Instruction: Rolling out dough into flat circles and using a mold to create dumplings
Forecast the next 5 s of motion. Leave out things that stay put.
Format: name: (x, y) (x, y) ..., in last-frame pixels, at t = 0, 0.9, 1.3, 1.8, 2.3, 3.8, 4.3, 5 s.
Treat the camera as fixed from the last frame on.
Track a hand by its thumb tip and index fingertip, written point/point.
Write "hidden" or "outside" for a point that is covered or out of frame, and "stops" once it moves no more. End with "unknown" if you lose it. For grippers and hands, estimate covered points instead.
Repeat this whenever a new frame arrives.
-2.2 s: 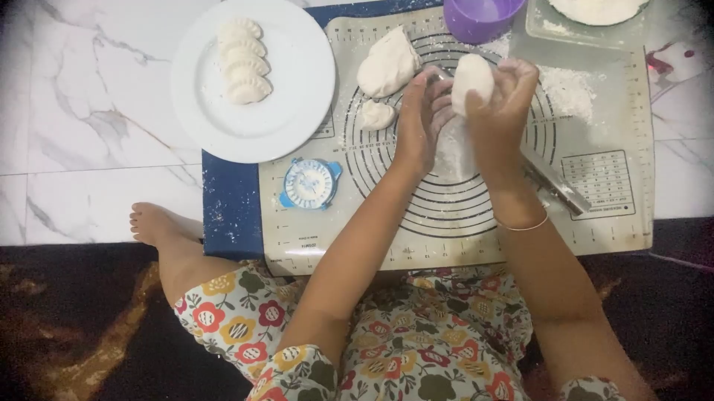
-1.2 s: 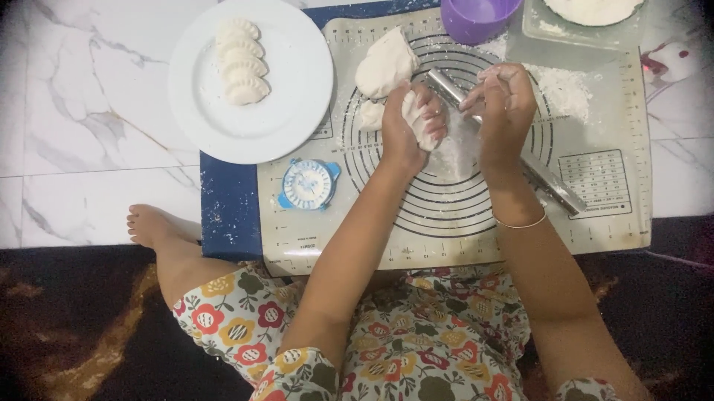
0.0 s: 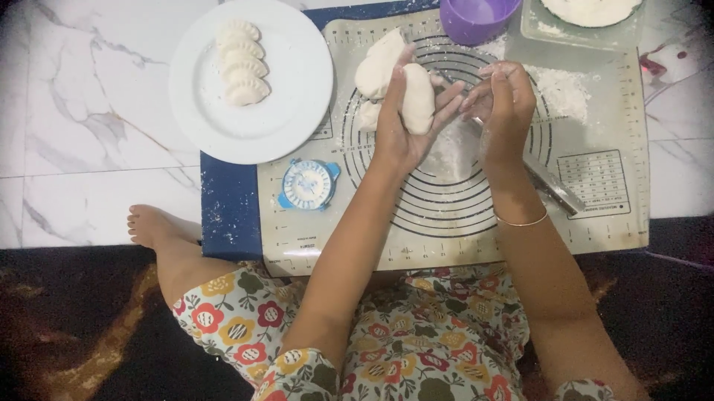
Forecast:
white dough piece: (417, 99) (418, 114) (411, 113) (452, 120) (467, 121) (464, 84) (470, 103) (482, 121)
left hand: (397, 70)/(410, 47) (405, 78)/(417, 90) (427, 102)/(426, 107) (428, 123)/(433, 72) (402, 91)/(416, 68) (367, 82)/(398, 65) (370, 80)/(403, 66) (379, 77)/(412, 71)
right hand: (498, 78)/(484, 73) (493, 75)/(479, 75) (463, 89)/(439, 82) (458, 93)/(447, 93) (470, 87)/(465, 86) (481, 74)/(459, 61) (476, 83)/(461, 73) (488, 85)/(481, 96)

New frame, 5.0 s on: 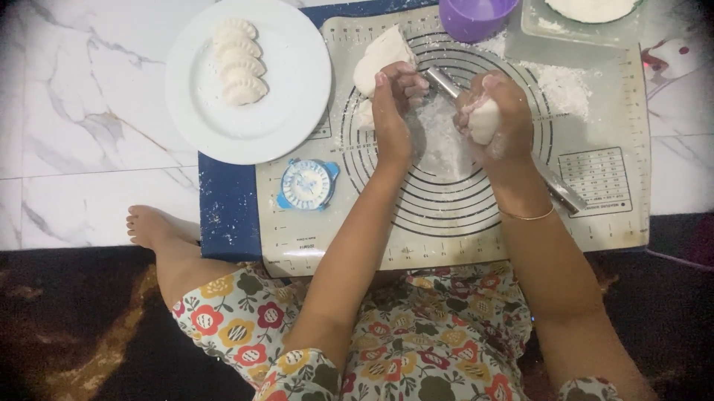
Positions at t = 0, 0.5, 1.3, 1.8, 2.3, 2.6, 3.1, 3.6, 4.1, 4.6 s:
white dough piece: (483, 120) (492, 118) (489, 123) (472, 95) (482, 102) (490, 112) (499, 112) (496, 113) (482, 110) (447, 93)
left hand: (379, 77)/(413, 70) (383, 77)/(416, 71) (387, 75)/(421, 72) (386, 72)/(419, 71) (383, 72)/(417, 70) (386, 72)/(418, 71) (386, 72)/(417, 72) (389, 72)/(417, 72) (398, 74)/(425, 73) (422, 79)/(442, 76)
right hand: (490, 84)/(483, 95) (505, 83)/(502, 94) (495, 91)/(505, 105) (506, 85)/(476, 73) (514, 65)/(486, 61) (529, 60)/(494, 96) (522, 65)/(503, 107) (519, 65)/(499, 107) (519, 62)/(478, 99) (457, 89)/(454, 78)

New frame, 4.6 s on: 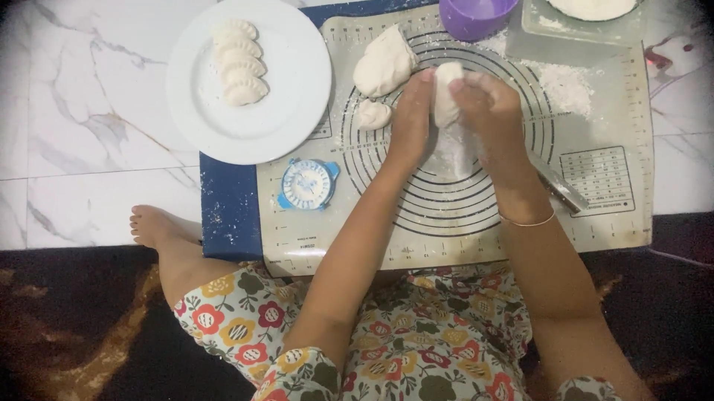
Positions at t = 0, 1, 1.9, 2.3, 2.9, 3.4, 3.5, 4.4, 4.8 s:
white dough piece: (447, 94) (437, 118) (433, 173) (416, 182) (421, 181) (424, 182) (425, 179) (420, 172) (427, 170)
steel rolling pin: (508, 140) (508, 140) (478, 127) (463, 152) (433, 166) (437, 175) (434, 164) (437, 178) (436, 152)
left hand: (423, 80)/(443, 76) (423, 80)/(446, 121) (432, 188)/(433, 157) (376, 162)/(359, 143) (412, 147)/(406, 123) (417, 159)/(407, 125) (421, 146)/(403, 107) (426, 182)/(407, 140) (427, 133)/(397, 90)
right hand: (458, 89)/(455, 78) (516, 60)/(482, 73) (488, 150)/(499, 139) (484, 172)/(489, 148) (445, 132)/(455, 124) (447, 143)/(464, 117) (442, 132)/(460, 100) (444, 156)/(461, 128) (439, 120)/(452, 88)

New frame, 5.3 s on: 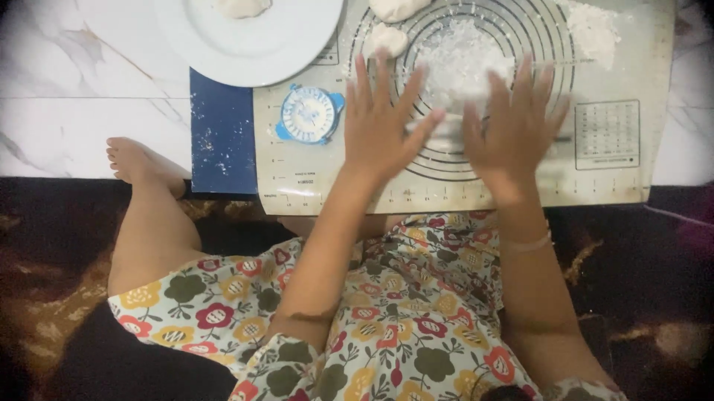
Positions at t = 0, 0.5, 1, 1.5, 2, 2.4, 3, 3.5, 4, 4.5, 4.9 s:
steel rolling pin: (455, 133) (454, 143) (456, 127) (460, 110) (459, 118) (456, 139) (464, 121) (465, 110) (464, 129) (459, 145) (461, 118)
left hand: (438, 114)/(420, 63) (432, 144)/(418, 92) (440, 125)/(411, 64) (448, 99)/(415, 32) (451, 112)/(420, 45) (455, 135)/(416, 69) (462, 112)/(432, 43) (463, 104)/(431, 34) (458, 129)/(433, 60) (448, 154)/(430, 89) (456, 121)/(426, 43)
right hand: (469, 99)/(490, 75) (465, 128)/(485, 100) (468, 99)/(492, 64) (466, 73)/(492, 27) (469, 78)/(494, 38) (468, 118)/(490, 79) (495, 91)/(521, 47) (507, 78)/(531, 33) (505, 105)/(517, 71) (490, 140)/(513, 103) (487, 85)/(506, 49)

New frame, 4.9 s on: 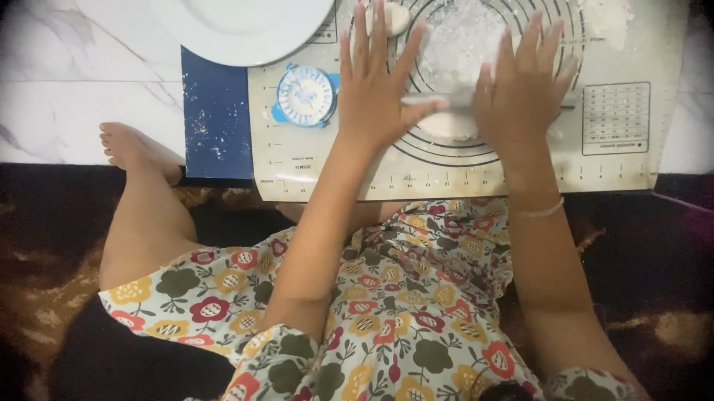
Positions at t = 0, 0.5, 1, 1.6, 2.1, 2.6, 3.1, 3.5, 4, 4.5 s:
steel rolling pin: (459, 104) (461, 128) (463, 142) (463, 122) (466, 105) (464, 125) (463, 125) (465, 98) (467, 116) (463, 138)
left hand: (454, 106)/(422, 24) (451, 142)/(422, 66) (452, 157)/(423, 87) (443, 115)/(419, 45) (456, 91)/(423, 12) (452, 122)/(423, 59) (454, 133)/(422, 60) (460, 82)/(420, 3) (456, 112)/(423, 35) (443, 141)/(417, 68)
right hand: (486, 68)/(506, 29) (490, 112)/(515, 67) (485, 149)/(515, 107) (495, 99)/(515, 52) (498, 70)/(514, 25) (492, 105)/(515, 63) (509, 107)/(535, 66) (506, 55)/(534, 9) (510, 91)/(539, 42) (493, 131)/(507, 89)

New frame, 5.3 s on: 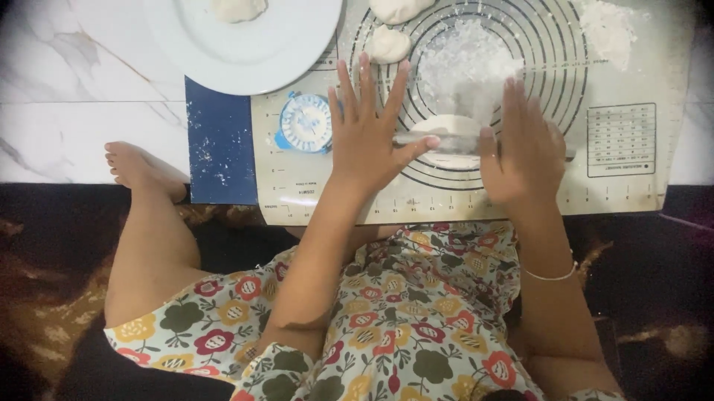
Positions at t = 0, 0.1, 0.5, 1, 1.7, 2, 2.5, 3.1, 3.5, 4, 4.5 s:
steel rolling pin: (456, 145) (456, 142) (456, 119) (450, 150) (552, 82) (534, 79) (551, 103) stops
left hand: (441, 142)/(406, 70) (442, 137)/(407, 63) (444, 102)/(404, 32) (437, 157)/(401, 84) (465, 180)/(471, 120) (465, 173)/(469, 122) (443, 176)/(444, 103) (443, 167)/(440, 107) (446, 165)/(442, 113) (450, 172)/(445, 114) (439, 179)/(441, 111)
right hand: (486, 131)/(512, 83) (486, 129)/(511, 80) (483, 80)/(509, 30) (475, 157)/(497, 108) (566, 133)/(582, 120) (550, 121)/(569, 106) (469, 170)/(491, 121) (462, 170)/(493, 108) (466, 172)/(472, 104) (467, 171)/(473, 105) (457, 183)/(460, 107)

